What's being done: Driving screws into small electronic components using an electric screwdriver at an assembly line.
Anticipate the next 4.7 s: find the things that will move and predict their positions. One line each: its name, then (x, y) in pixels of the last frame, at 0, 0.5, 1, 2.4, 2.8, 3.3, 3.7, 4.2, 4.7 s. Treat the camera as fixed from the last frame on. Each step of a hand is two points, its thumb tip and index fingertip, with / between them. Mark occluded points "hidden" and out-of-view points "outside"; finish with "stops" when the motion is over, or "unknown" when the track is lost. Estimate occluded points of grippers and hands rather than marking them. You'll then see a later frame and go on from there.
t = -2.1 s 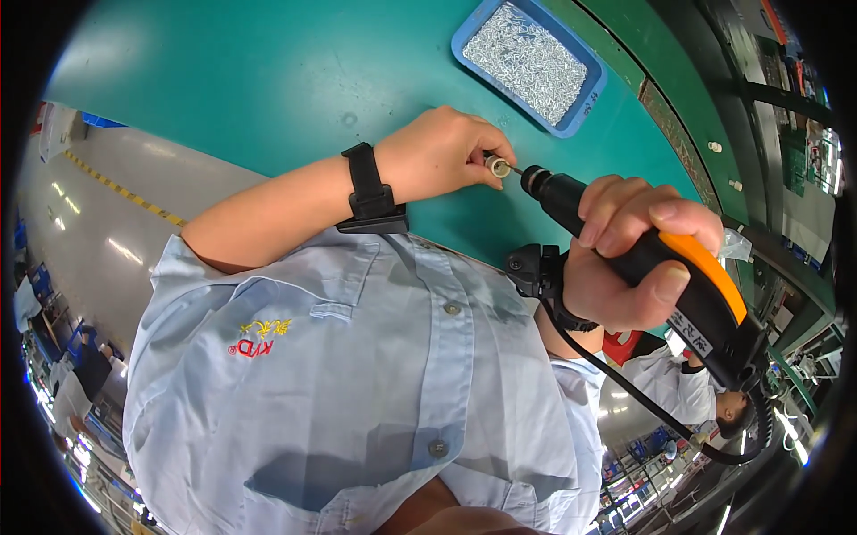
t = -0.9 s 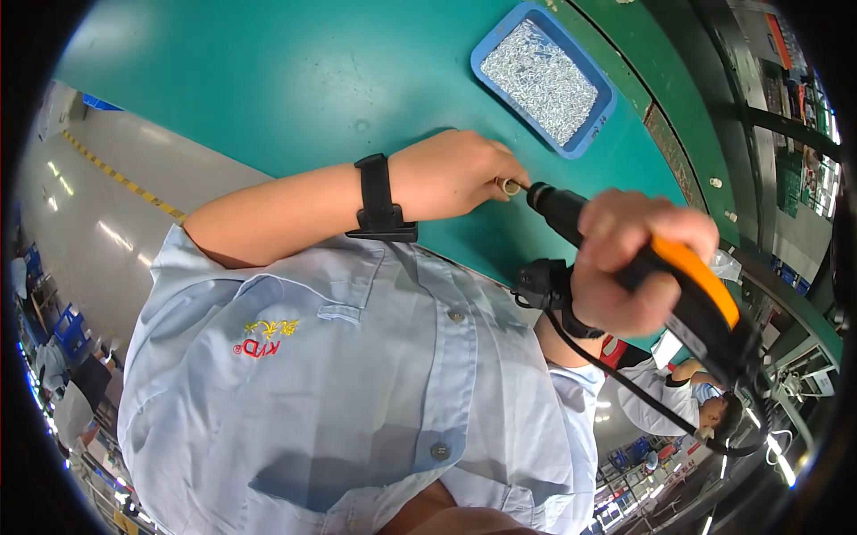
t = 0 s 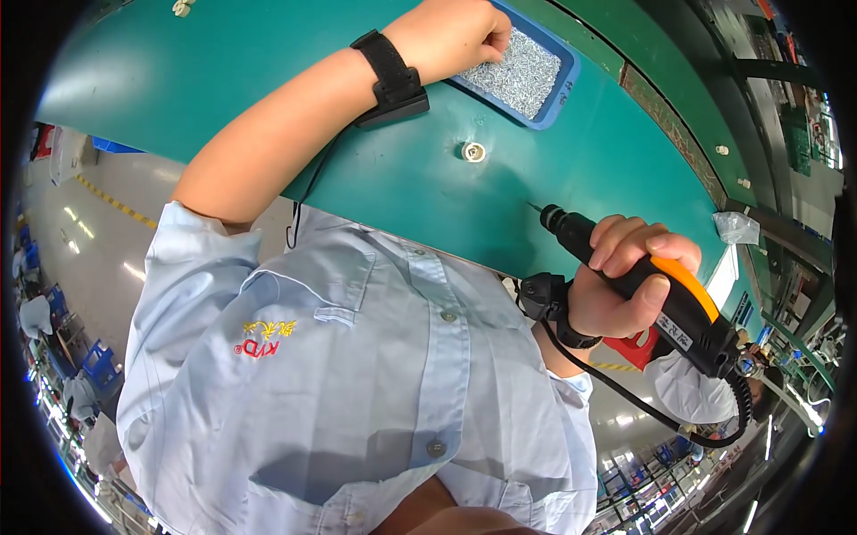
black and orange electric screwdriver: (639, 281) (635, 280) (656, 284) (655, 295) (644, 266) (628, 235) (623, 222) (665, 267) (644, 253)
small white cylindrical component: (473, 152) (473, 152) (473, 152) (488, 168) (492, 170) (496, 175) (497, 177) (482, 158) (477, 143)
left hand: (500, 48)/(501, 42) (510, 39)/(514, 28) (506, 132)/(507, 119) (486, 185)/(498, 160) (486, 184)/(505, 165) (489, 188)/(505, 168) (493, 187)/(503, 169) (492, 165)/(504, 147) (464, 112)/(495, 124)
right hand: (667, 293)/(658, 239) (659, 285)/(653, 237) (686, 318)/(687, 243) (700, 371)/(708, 280) (682, 328)/(674, 224) (652, 245)/(628, 174) (637, 214)/(619, 161) (713, 311)/(707, 235) (653, 243)/(646, 204)

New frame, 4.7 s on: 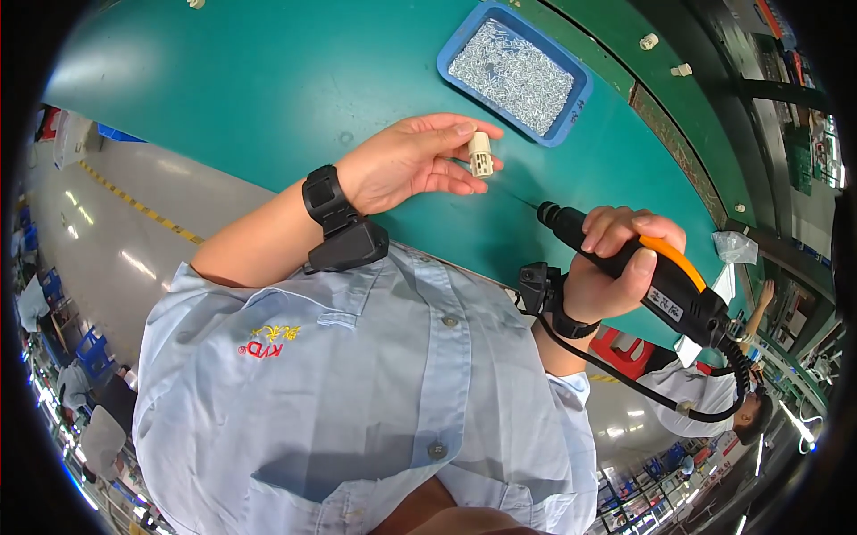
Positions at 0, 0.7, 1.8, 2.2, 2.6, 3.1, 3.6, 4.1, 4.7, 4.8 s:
black and orange electric screwdriver: (639, 267) (633, 263) (638, 337) (644, 332) (646, 320) hidden hidden hidden hidden hidden
small white cylindrical component: (481, 154) (468, 151) (283, 5) outside outside stops
small white cylindrical component: hidden hidden outside outside outside outside outside (500, 179) (480, 195) (480, 195)
left hand: (469, 123)/(499, 137) (468, 128)/(492, 135) outside outside outside outside outside (506, 196)/(507, 177) (561, 83)/(561, 72) (558, 77)/(556, 68)
right hand: (648, 257)/(643, 220) (648, 256)/(640, 220) (665, 307)/(658, 286) (654, 325)/(651, 290) (653, 308)/(650, 281) (674, 302)/(662, 288) (655, 299)/(658, 287) (648, 324)/(655, 308) (673, 368)/(677, 356) (672, 368)/(676, 356)

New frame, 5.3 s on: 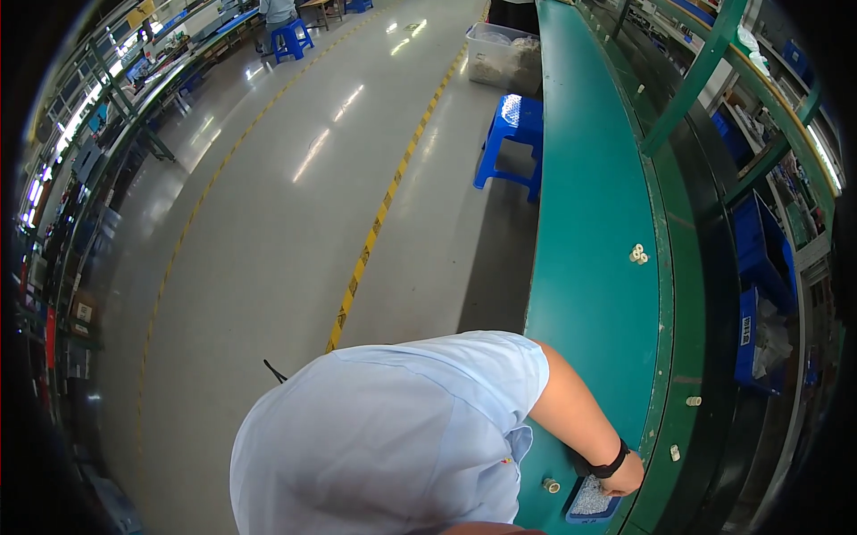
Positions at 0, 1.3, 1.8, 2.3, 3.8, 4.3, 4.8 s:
black and orange electric screwdriver: hidden hidden outside outside (606, 524) outside outside
left hand: (601, 495)/(604, 492) (558, 507)/(563, 501) (529, 502)/(535, 497) (540, 489)/(558, 485) (541, 484)/(550, 484) (557, 485)/(568, 490) (593, 475)/(600, 473)
right hand: outside outside outside outside (610, 532)/(612, 517) outside outside

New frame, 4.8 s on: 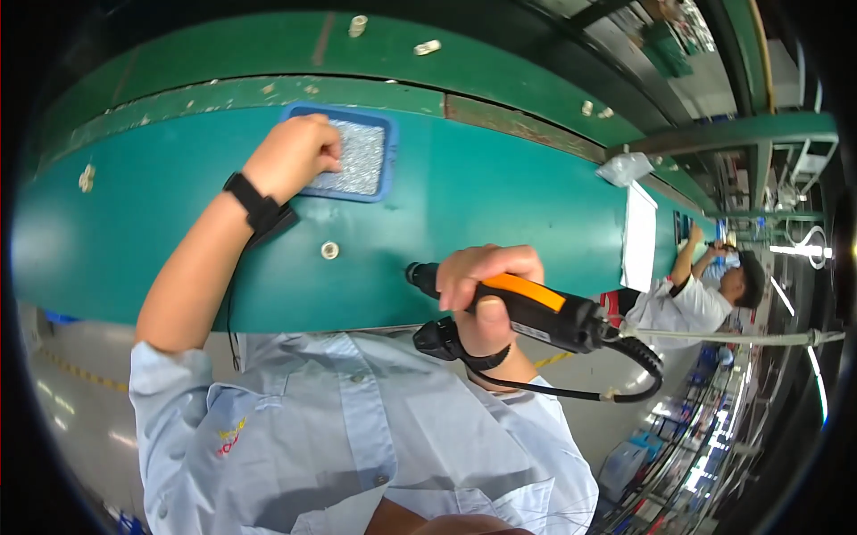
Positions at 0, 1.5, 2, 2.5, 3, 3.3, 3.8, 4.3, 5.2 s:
black and orange electric screwdriver: (506, 302) (498, 261) (484, 285) (491, 297) (458, 273) (415, 252) (371, 224) (362, 222) (354, 219)
left hand: (332, 167)/(328, 158) (351, 167)/(340, 159) (368, 268)/(361, 257) (374, 282)/(367, 270) (348, 258)/(338, 229) (343, 257)/(347, 232) stops
right hand: (496, 311)/(489, 268) (517, 249)/(503, 212) (585, 294)/(527, 246) (573, 314)/(524, 258) (533, 303)/(481, 223) (482, 279)/(433, 201) (373, 212)/(373, 169) (379, 237)/(367, 177) (364, 209)/(352, 180)

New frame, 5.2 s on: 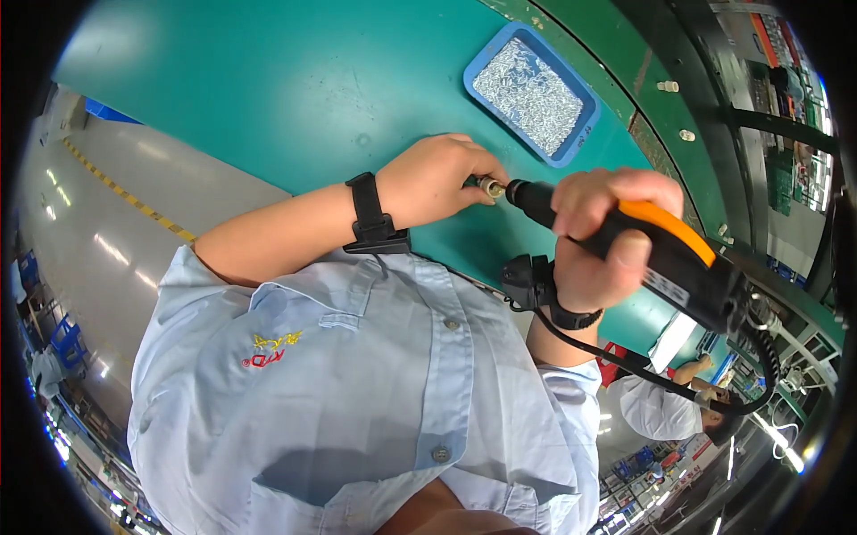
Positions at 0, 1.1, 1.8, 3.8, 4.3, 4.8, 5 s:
black and orange electric screwdriver: (627, 243) (607, 283) (607, 284) (614, 290) (614, 288) (619, 289) (610, 279)
left hand: (485, 201)/(501, 184) outside outside outside unknown
right hand: (664, 260)/(630, 197) (598, 260)/(604, 247) (598, 260)/(605, 248) (613, 279)/(615, 256) (610, 269)/(616, 253) (609, 259)/(620, 252) (608, 250)/(616, 247)

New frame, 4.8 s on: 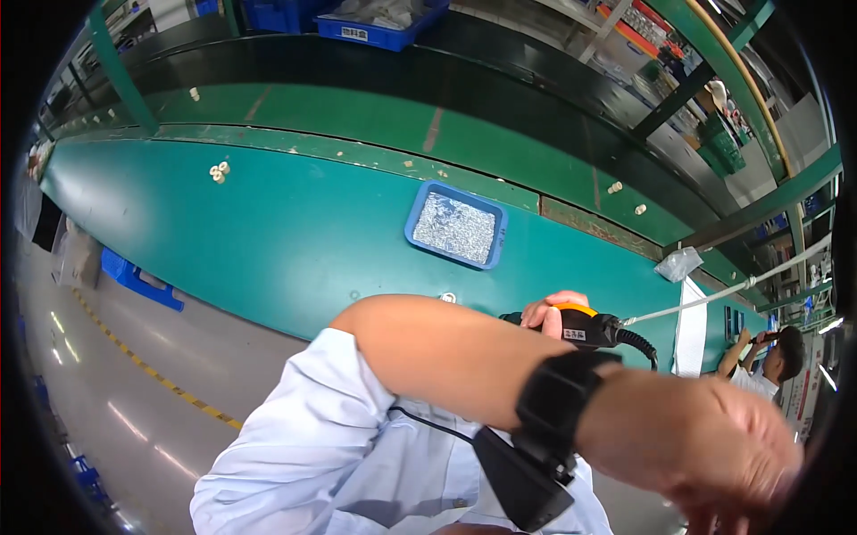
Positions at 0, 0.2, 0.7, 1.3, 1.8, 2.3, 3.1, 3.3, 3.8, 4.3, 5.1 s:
black and orange electric screwdriver: (569, 325) (560, 323) (560, 305) (560, 319) (546, 305) (527, 309) (557, 318) (584, 307) (589, 317) (578, 314) (565, 313)
right hand: (545, 308)/(555, 299) (544, 303)/(551, 297) (525, 296)/(536, 292) (536, 298)/(547, 293) (519, 297)/(530, 294) (511, 310)/(526, 302) (524, 304)/(537, 298) (543, 291)/(556, 285) (557, 300)/(561, 294) (556, 297)/(560, 290) (549, 295)/(555, 290)

